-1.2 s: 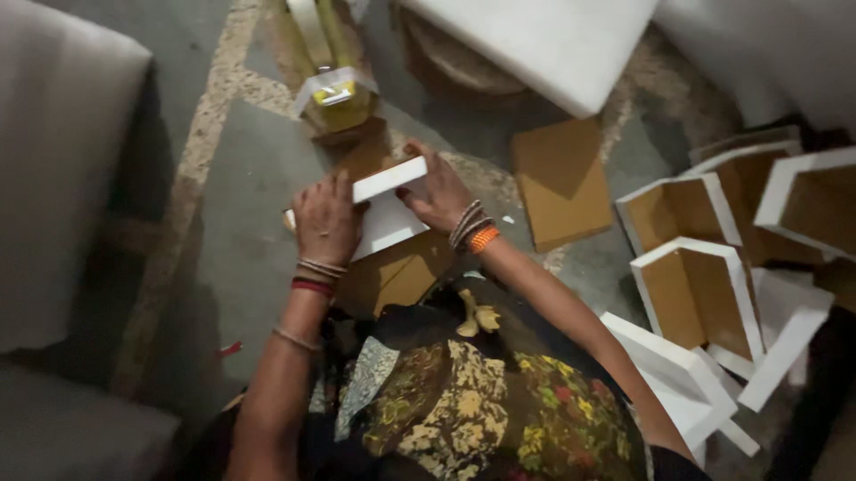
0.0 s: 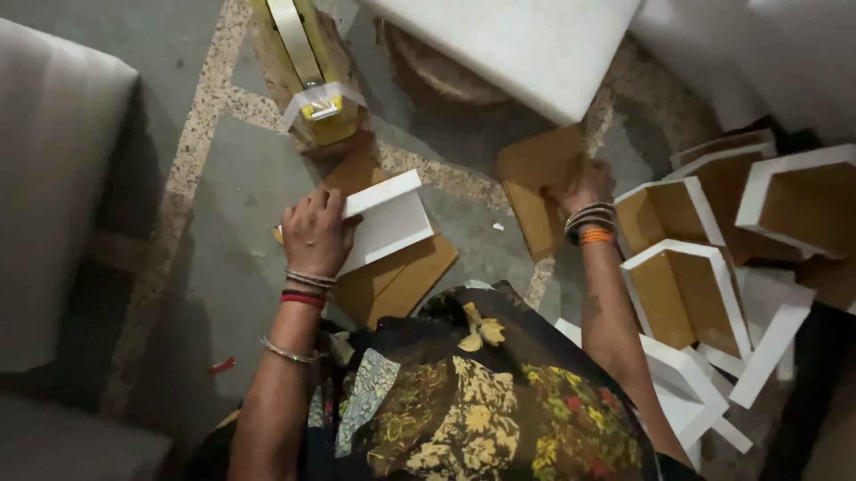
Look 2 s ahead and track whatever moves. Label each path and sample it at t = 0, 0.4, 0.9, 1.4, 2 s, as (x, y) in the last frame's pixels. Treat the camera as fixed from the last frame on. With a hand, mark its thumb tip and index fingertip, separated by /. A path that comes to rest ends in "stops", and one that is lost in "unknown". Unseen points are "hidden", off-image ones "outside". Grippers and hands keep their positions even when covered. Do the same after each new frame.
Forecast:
white L-shaped foam piece: (376, 222) (376, 218) (371, 224) (364, 202) (370, 213)
brown cardboard sheet: (546, 190) (543, 186) (486, 245) (359, 256) (372, 254)
left hand: (357, 219)/(340, 203) (357, 218)/(341, 202) (352, 222)/(339, 195) (356, 220)/(342, 189) (347, 240)/(343, 202)
right hand: (544, 193)/(577, 157) (550, 185)/(593, 152) (539, 243)/(532, 228) (377, 226)/(360, 217) (410, 222)/(433, 156)

